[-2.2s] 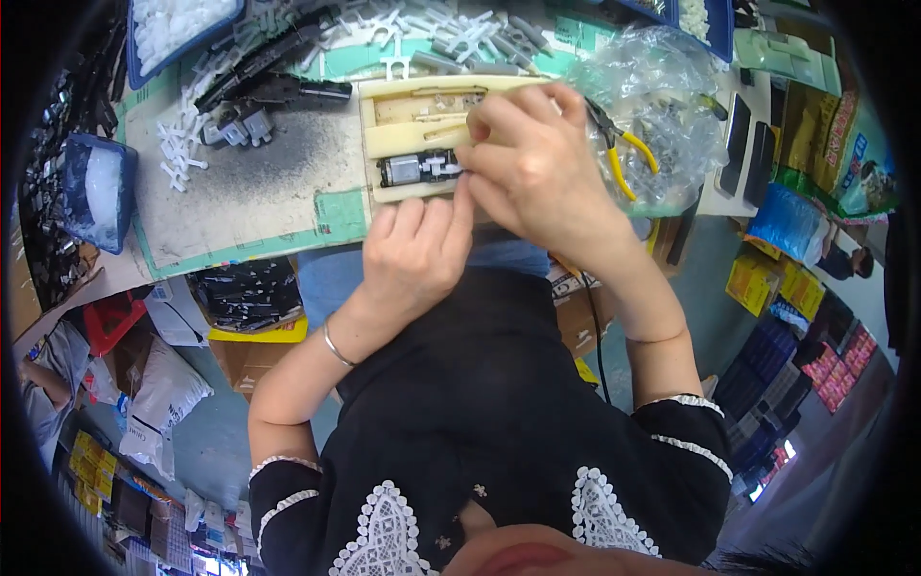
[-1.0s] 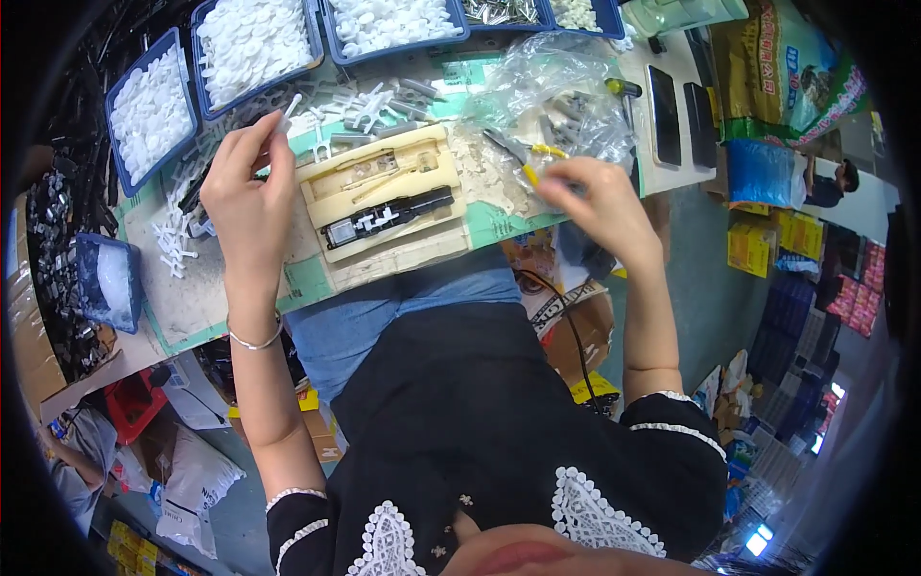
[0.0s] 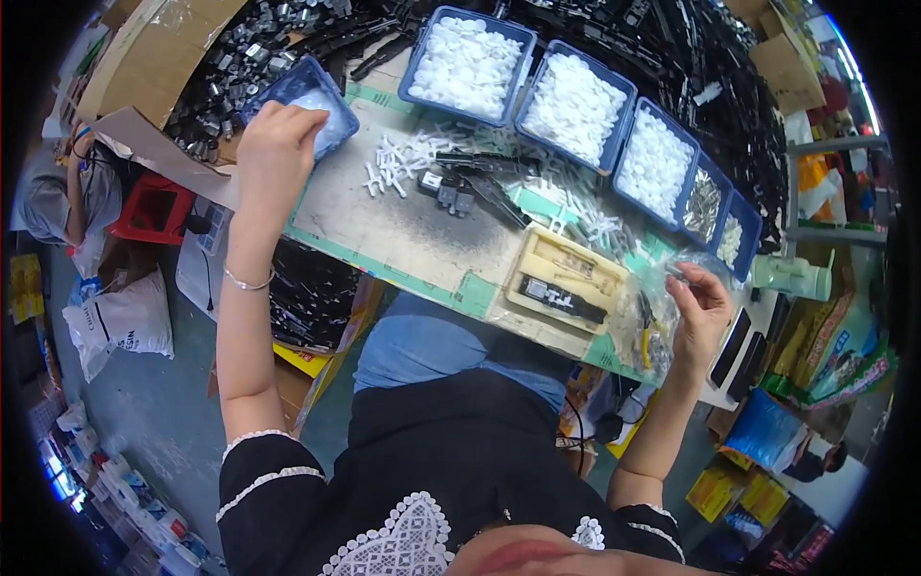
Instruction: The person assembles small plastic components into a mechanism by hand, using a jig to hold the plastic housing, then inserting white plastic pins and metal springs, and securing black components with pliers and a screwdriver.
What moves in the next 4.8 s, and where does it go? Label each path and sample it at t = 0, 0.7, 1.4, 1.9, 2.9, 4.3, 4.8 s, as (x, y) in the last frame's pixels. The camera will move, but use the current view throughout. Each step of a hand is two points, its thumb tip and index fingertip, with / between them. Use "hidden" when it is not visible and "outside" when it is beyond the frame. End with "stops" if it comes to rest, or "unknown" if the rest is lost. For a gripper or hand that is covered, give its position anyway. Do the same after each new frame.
black plastic cover: (482, 163) (482, 163) (482, 163) (482, 163) (482, 163) (554, 339) (571, 303)
white forked plastic plunger: (478, 220) (479, 230) (540, 299) (567, 301) (563, 299) (572, 290) hidden
grey plastic cylinder: (676, 274) (556, 254) (564, 307) (584, 310) (585, 310) (597, 302) hidden
left hand: (316, 124)/(320, 114) (447, 215)/(451, 200) (521, 308)/(531, 288) (533, 314)/(554, 301) (534, 310)/(555, 300) (518, 349)/(540, 328) (542, 310)/(562, 294)
right hand: (672, 285)/(685, 271) (558, 289)/(574, 252) (571, 337)/(583, 313) (587, 333)/(598, 317) (591, 331)/(602, 315) (563, 355)/(568, 323) (722, 322)/(727, 315)

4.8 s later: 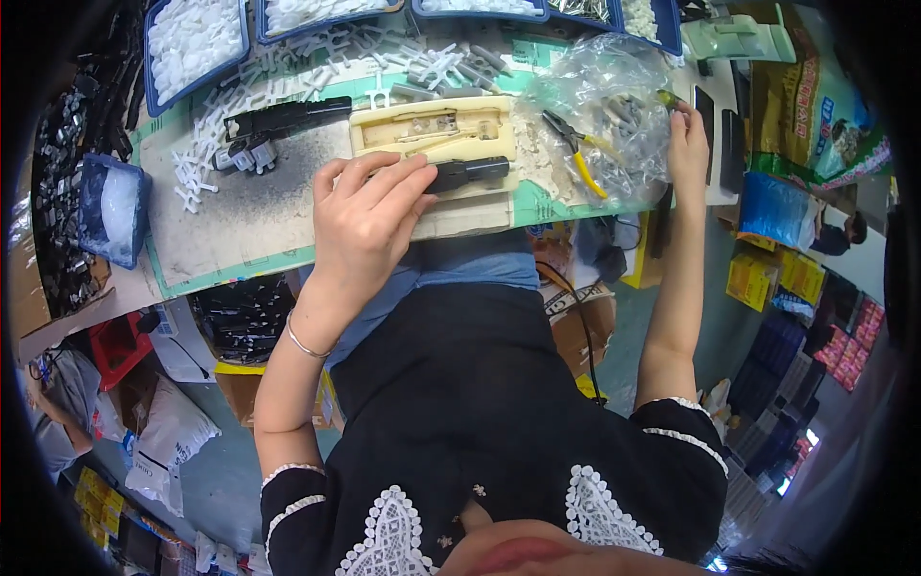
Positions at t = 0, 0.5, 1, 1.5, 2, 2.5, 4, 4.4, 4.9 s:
yellow-handled pliers: (577, 147) (577, 147) (577, 147) (577, 147) (577, 147) (577, 147) (603, 145) (554, 160) (474, 202)
small yellow-tipped hammer: (673, 104) (736, 122) (545, 157) (542, 163) (430, 171) (378, 199) (668, 82) stops
black housing with fitted parts: (443, 181) (456, 177) (456, 178) (453, 177) (400, 179) hidden (401, 166) (407, 172) (407, 172)
black plastic cover: (449, 174) (460, 173) (459, 171) (458, 170) (405, 173) hidden (391, 161) (401, 161) (407, 167)
left hand: (422, 201)/(430, 171) (434, 197)/(436, 168) (433, 182)/(430, 180) (430, 190)/(434, 163) (445, 244)/(447, 228) (446, 251)/(446, 241) (404, 158)/(413, 132) (409, 176)/(422, 142) (405, 182)/(400, 142)
right hand: (678, 109)/(681, 100) (699, 126)/(702, 107) (545, 177)/(541, 146) (544, 181)/(539, 149) (468, 186)/(459, 155) (405, 209)/(402, 175) (587, 153)/(611, 161) (566, 166)/(531, 188) (467, 240)/(491, 249)

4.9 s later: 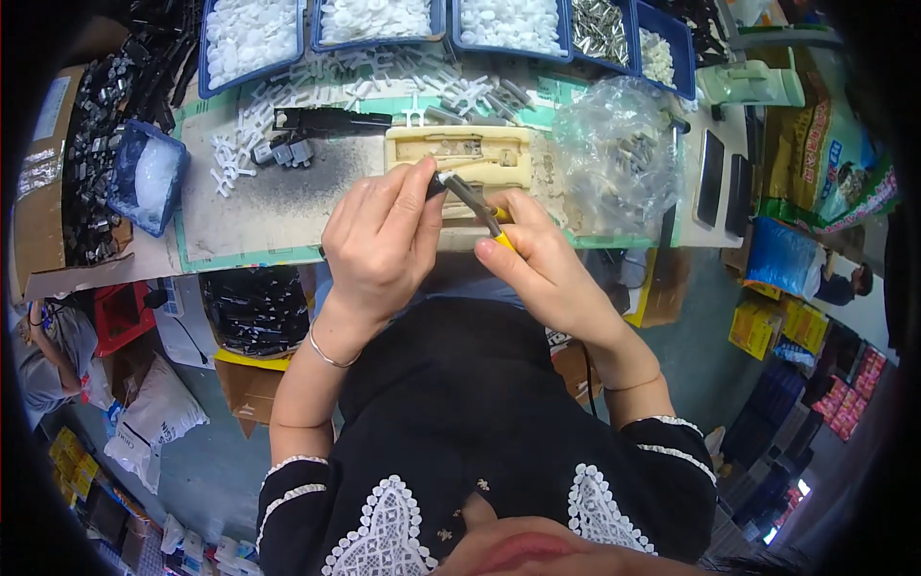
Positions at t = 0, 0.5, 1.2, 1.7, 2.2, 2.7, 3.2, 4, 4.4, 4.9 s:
yellow-handled pliers: (489, 219) (482, 240) (572, 150) stops
black housing with fitted parts: (433, 186) (423, 217) hidden hidden hidden hidden hidden hidden hidden hidden
black plastic cover: (432, 183) (421, 215) hidden hidden hidden hidden hidden hidden hidden hidden
long black plastic housing: hidden hidden hidden hidden outside (460, 172) (445, 196) (448, 194) stops
small grey and black block: hidden hidden hidden hidden hidden (298, 154) (298, 154) (265, 153) (421, 194) (422, 198)
left hand: (429, 195)/(429, 159) (419, 227)/(425, 199) (248, 289)/(248, 281) (257, 304)/(259, 291) (307, 309)/(302, 303) (409, 200)/(410, 185) (383, 215)/(382, 175) (291, 145)/(262, 131) (406, 209)/(403, 193) (422, 219)/(418, 197)
right hand: (479, 253)/(500, 266) (475, 268)/(502, 273) (563, 171)/(583, 167) outside outside (492, 184)/(512, 131) (495, 208)/(495, 190) (360, 172)/(352, 141) (482, 214)/(491, 204) (489, 212)/(498, 206)

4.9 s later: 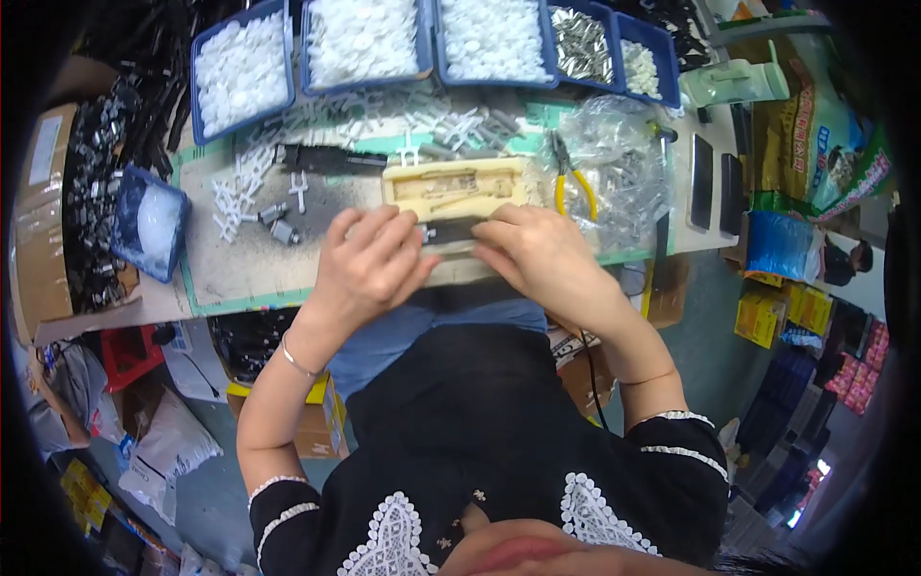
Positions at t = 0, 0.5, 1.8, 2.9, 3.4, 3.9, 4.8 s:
small white plastic wheel: hidden hidden (427, 194) (441, 232) stops
small metal pin: hidden hidden (435, 192) (441, 233) stops
left hand: (426, 255)/(421, 235) (494, 51)/(494, 43) (411, 191)/(431, 179) (434, 263)/(431, 248) (438, 262)/(439, 244) (433, 219)/(421, 205) (373, 51)/(373, 40)
right hand: (490, 245)/(498, 238) (571, 51)/(574, 47) (459, 193)/(491, 188) (461, 239)/(458, 226) (457, 233)/(459, 212) (579, 54)/(586, 53) (481, 125)/(489, 115)

